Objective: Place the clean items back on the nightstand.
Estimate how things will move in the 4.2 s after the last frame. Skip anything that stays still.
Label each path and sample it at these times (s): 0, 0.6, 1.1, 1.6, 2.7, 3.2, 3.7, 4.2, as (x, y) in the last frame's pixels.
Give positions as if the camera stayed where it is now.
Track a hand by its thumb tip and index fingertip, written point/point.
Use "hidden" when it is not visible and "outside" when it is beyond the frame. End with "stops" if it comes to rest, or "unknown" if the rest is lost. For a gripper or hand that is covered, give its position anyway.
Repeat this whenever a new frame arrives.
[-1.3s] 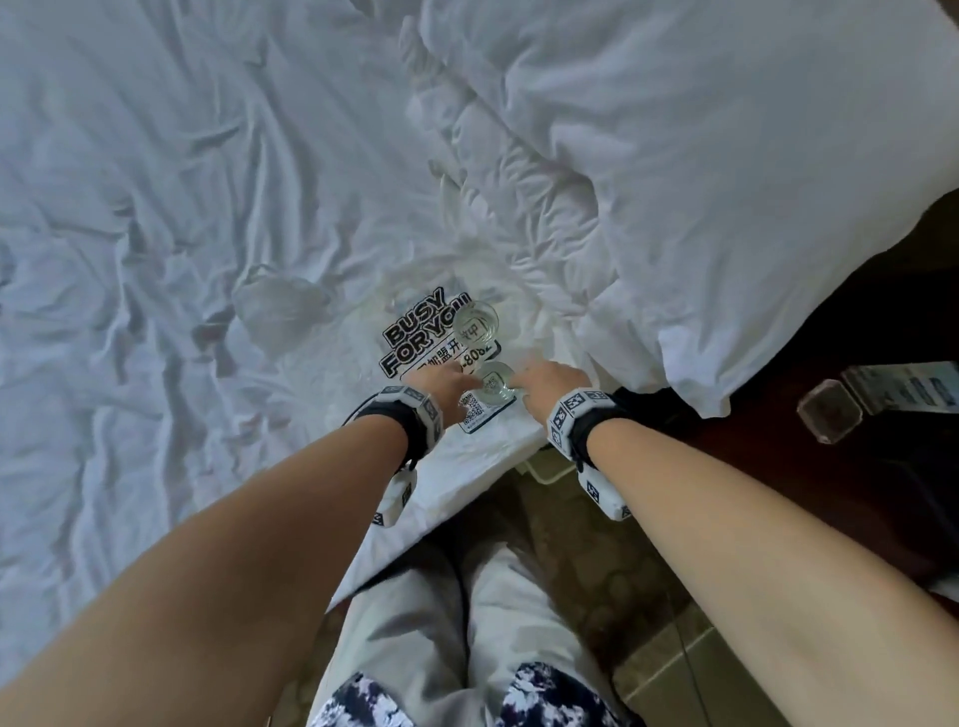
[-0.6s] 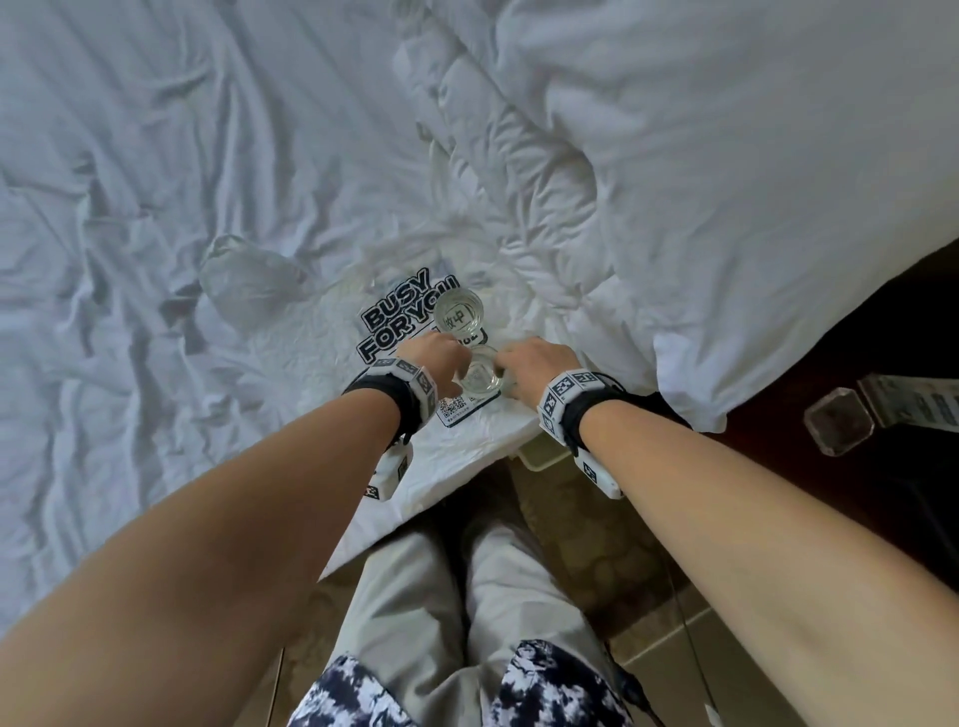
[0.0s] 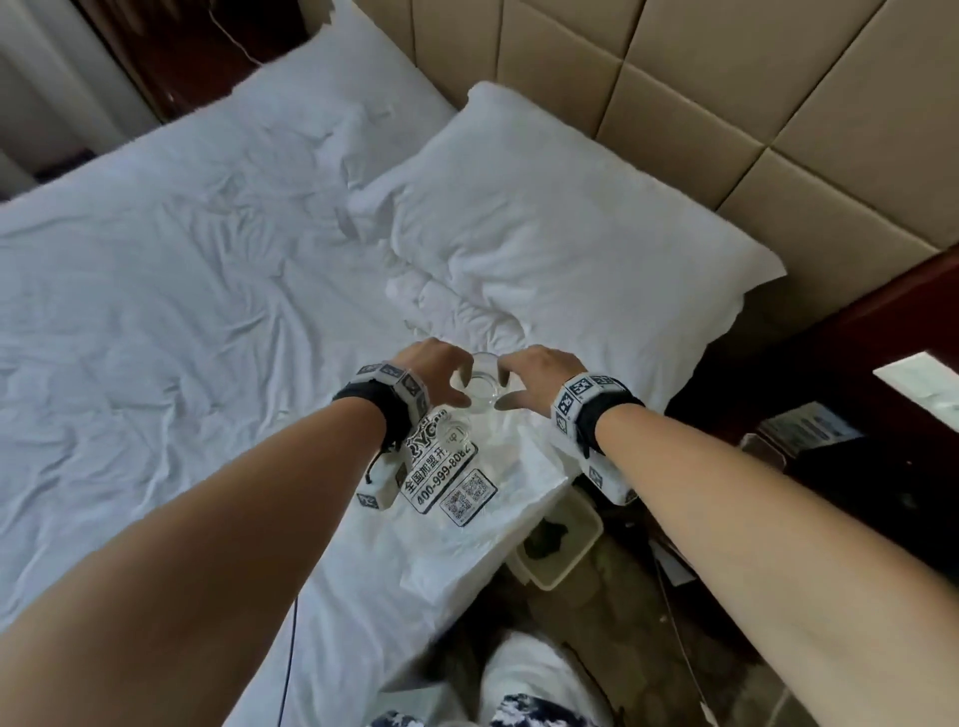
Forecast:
clear drinking glass: (482, 381) (644, 304) outside outside (931, 529) (852, 524) (836, 522) (845, 519)
left hand: (470, 401)/(465, 379) (607, 337)/(604, 293) outside outside (931, 541)/(898, 520) (848, 534)/(830, 519) (828, 529)/(816, 514) (836, 529)/(835, 512)
right hand: (495, 405)/(507, 383) (644, 351)/(685, 321) outside outside (930, 552)/(937, 538) (853, 542)/(854, 528) (838, 540)/(838, 526) (845, 543)/(846, 521)

